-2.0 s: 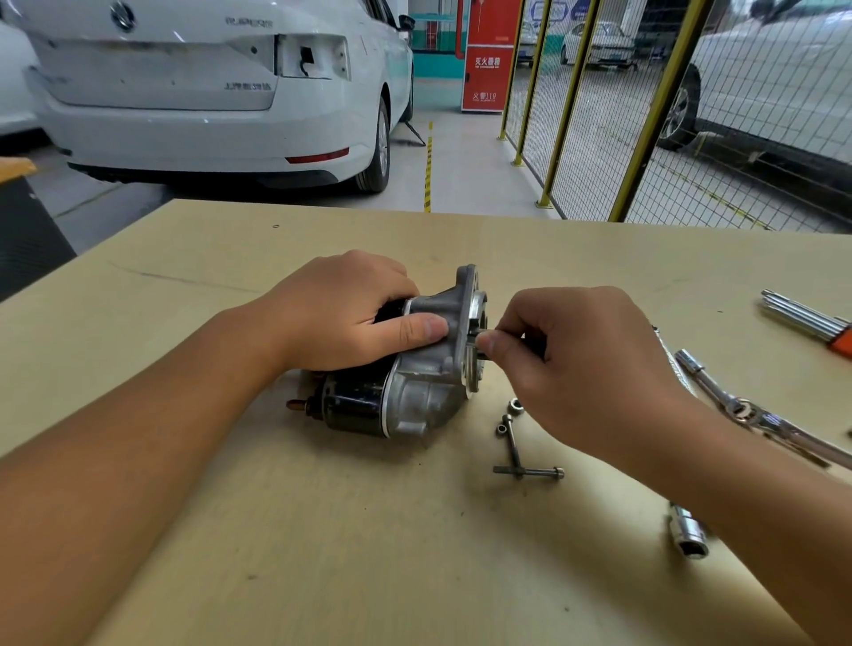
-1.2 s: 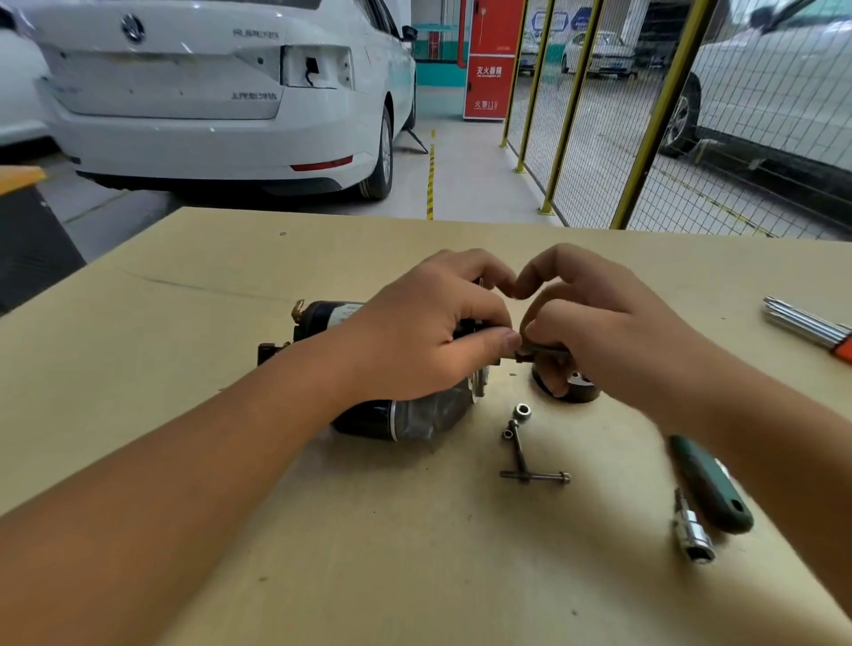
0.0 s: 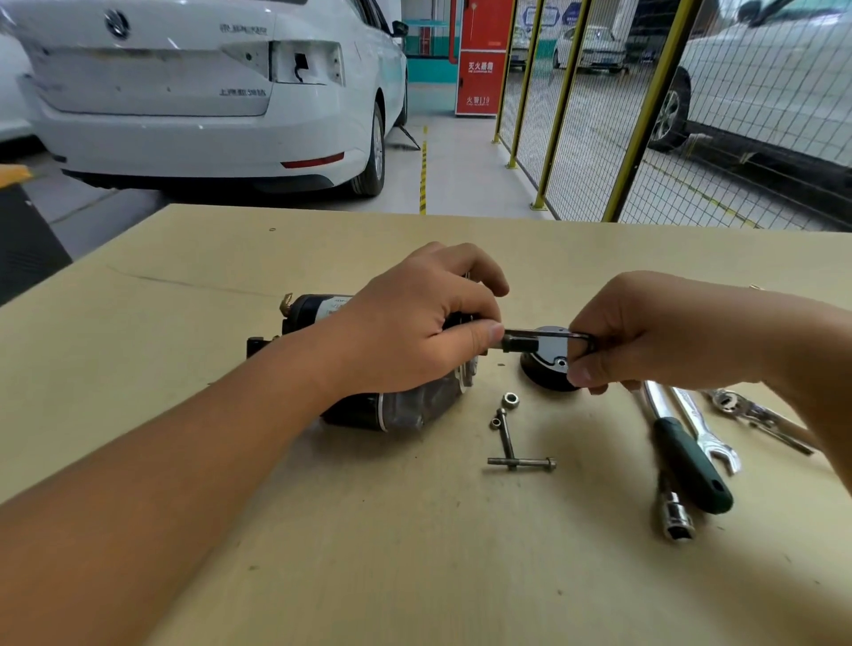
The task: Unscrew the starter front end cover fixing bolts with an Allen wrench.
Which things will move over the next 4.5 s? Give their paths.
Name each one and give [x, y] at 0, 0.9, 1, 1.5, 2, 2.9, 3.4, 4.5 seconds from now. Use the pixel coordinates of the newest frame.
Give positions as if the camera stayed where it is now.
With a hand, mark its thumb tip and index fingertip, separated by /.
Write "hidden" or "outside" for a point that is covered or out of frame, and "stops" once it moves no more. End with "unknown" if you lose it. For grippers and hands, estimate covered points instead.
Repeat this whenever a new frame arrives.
black Allen wrench: [551, 334] [550, 325] [549, 328] [495, 347] [503, 331] [508, 352] [548, 352] [545, 349]
black starter motor body with pinion shaft: [330, 365] [330, 365] [330, 365] [345, 350] [340, 348] [353, 360] [365, 378] [368, 373]
grey metal front end cover: [429, 386] [429, 386] [429, 386] [437, 352] [438, 357] [452, 363] stops
left hand: [496, 326]/[493, 340] [491, 323]/[489, 334] [490, 325]/[489, 334] [368, 290]/[378, 308] [375, 302]/[380, 293] [390, 298]/[394, 304] [387, 307]/[391, 313] [353, 282]/[344, 316]
right hand: [565, 375]/[580, 383] [568, 314]/[606, 376] [575, 322]/[604, 365] [508, 352]/[533, 395] [528, 322]/[524, 331] [525, 345]/[524, 359] [536, 356]/[533, 357] [532, 352]/[530, 356]

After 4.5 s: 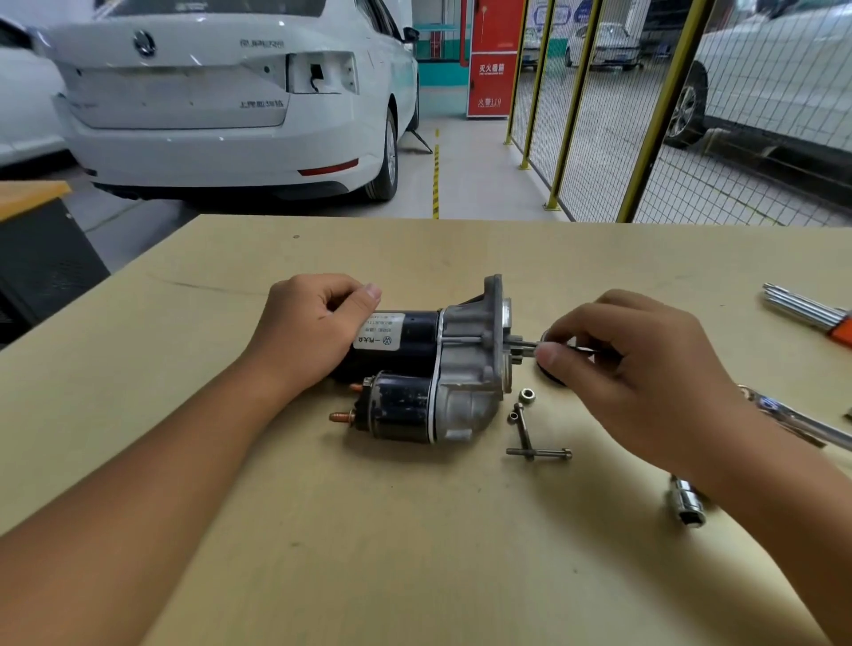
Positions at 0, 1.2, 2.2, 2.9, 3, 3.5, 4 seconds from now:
black Allen wrench: [559, 346] [538, 348] [545, 345] [547, 351] [550, 348] [541, 345] [543, 347]
left hand: [377, 286]/[369, 318] [469, 339]/[468, 298] [464, 332]/[471, 298] stops
right hand: [547, 349]/[546, 354] [546, 353]/[550, 356] [563, 349]/[561, 358] [557, 354]/[558, 368] [559, 352]/[557, 363] [550, 333]/[552, 355] [541, 352]/[556, 355]

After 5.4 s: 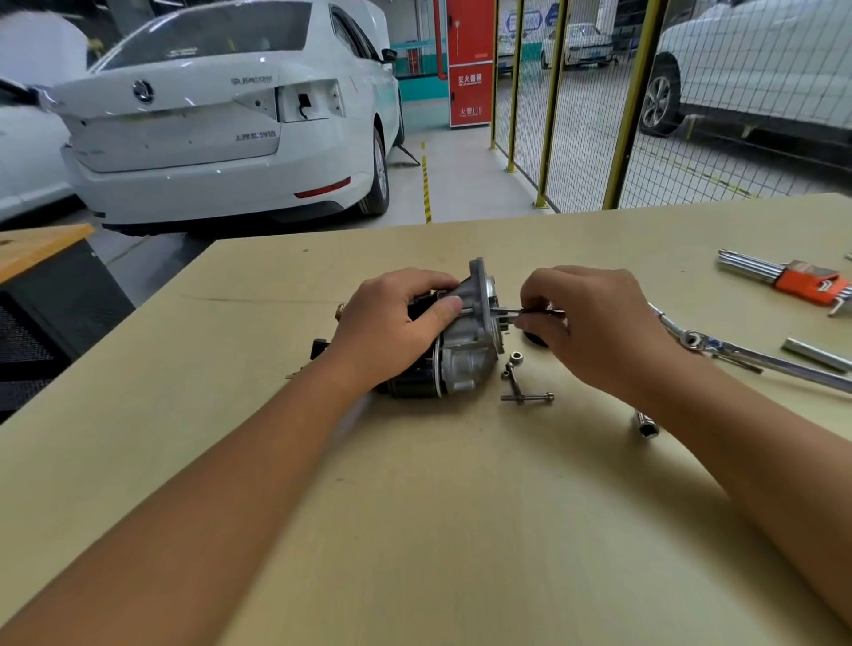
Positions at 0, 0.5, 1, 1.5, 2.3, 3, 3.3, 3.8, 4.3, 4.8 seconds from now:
black Allen wrench: [530, 312] [524, 308] [534, 308] [524, 283] [532, 290] [545, 286] [565, 309] [549, 314] [510, 307] [505, 305]
long steel bolt: hidden hidden hidden hidden [503, 312] [516, 312] [526, 324] [528, 396] [355, 436] [355, 436]
left hand: [456, 299]/[455, 282] [452, 296]/[456, 282] [452, 297]/[458, 283] [457, 299]/[462, 283] [467, 294]/[453, 285] [480, 301]/[456, 281] [469, 300]/[454, 281] [462, 307]/[456, 279] [452, 403]/[457, 276] [453, 394]/[462, 277]
right hand: [520, 317]/[533, 314] [525, 303]/[522, 305] [527, 310]/[539, 309] [531, 299]/[535, 294] [516, 304]/[514, 309] [534, 297]/[537, 312] [551, 323]/[569, 337] [533, 320]/[542, 332] [470, 346]/[485, 252] [458, 358]/[465, 257]

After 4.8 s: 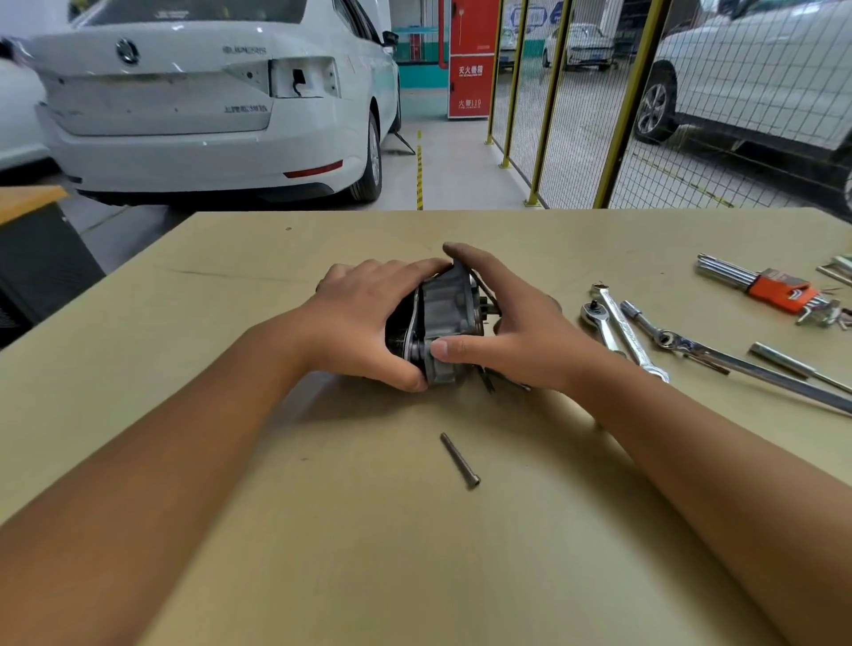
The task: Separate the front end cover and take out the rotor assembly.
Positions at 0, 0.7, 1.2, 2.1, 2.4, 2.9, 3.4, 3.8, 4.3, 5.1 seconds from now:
black Allen wrench: [485, 292] [574, 253] [605, 236] [606, 201] [563, 201] [508, 201] [543, 296] hidden hidden hidden
black starter motor body with pinion shaft: [394, 330] [409, 323] [404, 321] [406, 320] [405, 317] [400, 317] [400, 320] [400, 320] [392, 313] [419, 278]
grey metal front end cover: [451, 320] [509, 292] [553, 292] [569, 236] [507, 249] [501, 254] stops
left hand: [427, 379]/[444, 262] [424, 376]/[446, 278] [408, 373]/[440, 271] [412, 371]/[440, 272] [409, 370]/[438, 272] [409, 366]/[438, 269] [398, 400]/[439, 254] [392, 381]/[428, 272] [378, 366]/[424, 282] [423, 303]/[418, 254]
right hand: [434, 342]/[448, 241] [501, 286]/[544, 225] [542, 276]/[563, 209] [539, 224]/[604, 171] [475, 244]/[523, 227] [501, 207]/[512, 237] [530, 295]/[538, 295] [473, 303]/[481, 277] [451, 324]/[468, 314] [483, 268]/[495, 256]

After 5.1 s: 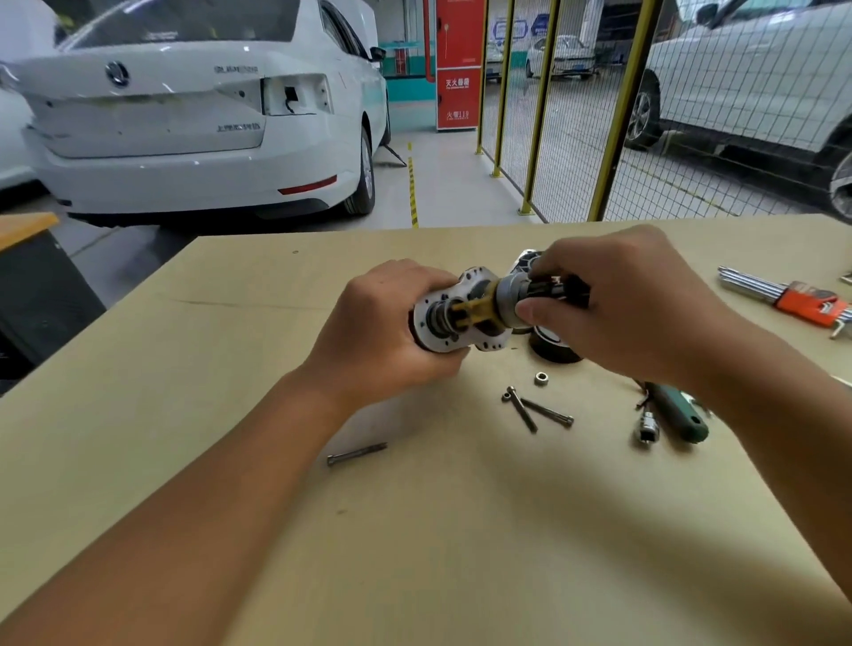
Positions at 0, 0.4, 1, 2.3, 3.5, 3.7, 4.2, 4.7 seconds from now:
black Allen wrench: hidden [608, 355] [608, 355] [608, 355] [608, 355] [607, 358] [566, 240] [478, 184]
black starter motor body with pinion shaft: [453, 312] [415, 284] [406, 290] [412, 287] [420, 289] [419, 289] [417, 285] [412, 290]
left hand: [456, 337]/[450, 285] [422, 306]/[400, 254] [398, 295]/[373, 245] [392, 285]/[386, 254] [429, 290]/[392, 242] [429, 290]/[393, 241] [430, 293]/[395, 244] [420, 260]/[398, 242]
right hand: [525, 301]/[533, 286] [442, 211]/[466, 198] [432, 270]/[416, 245] [436, 274]/[425, 253] [598, 344]/[603, 341] [607, 362]/[626, 356] [558, 239]/[563, 273] [462, 208]/[450, 205]

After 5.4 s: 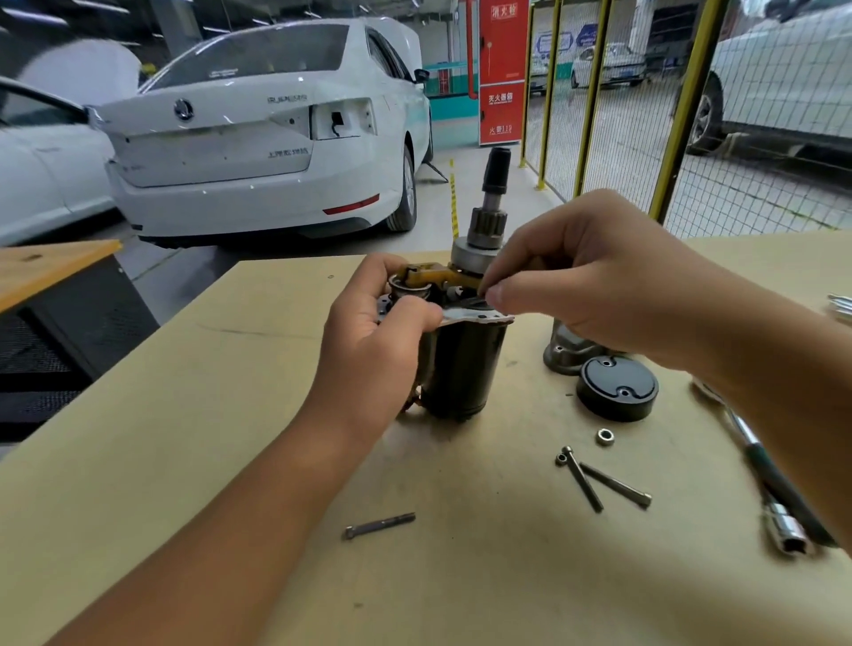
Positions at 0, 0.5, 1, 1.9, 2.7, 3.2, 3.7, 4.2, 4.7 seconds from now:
black Allen wrench: [469, 300] [469, 299] [469, 292] [392, 257] [444, 215] [413, 228] [434, 204] [439, 221] [456, 216]
left hand: [432, 304]/[440, 289] [435, 297]/[445, 285] [440, 294]/[452, 281] [431, 294]/[449, 277] [413, 310]/[437, 301] [419, 303]/[445, 287] [410, 311]/[437, 298] [406, 309]/[425, 300] [406, 310]/[424, 298]
right hand: [491, 297]/[487, 310] [482, 300]/[490, 305] [475, 288]/[479, 289] [396, 222]/[394, 204] [462, 113]/[479, 106] [405, 210]/[416, 148] [413, 250]/[428, 241] [409, 250]/[442, 237] [425, 236]/[453, 233]

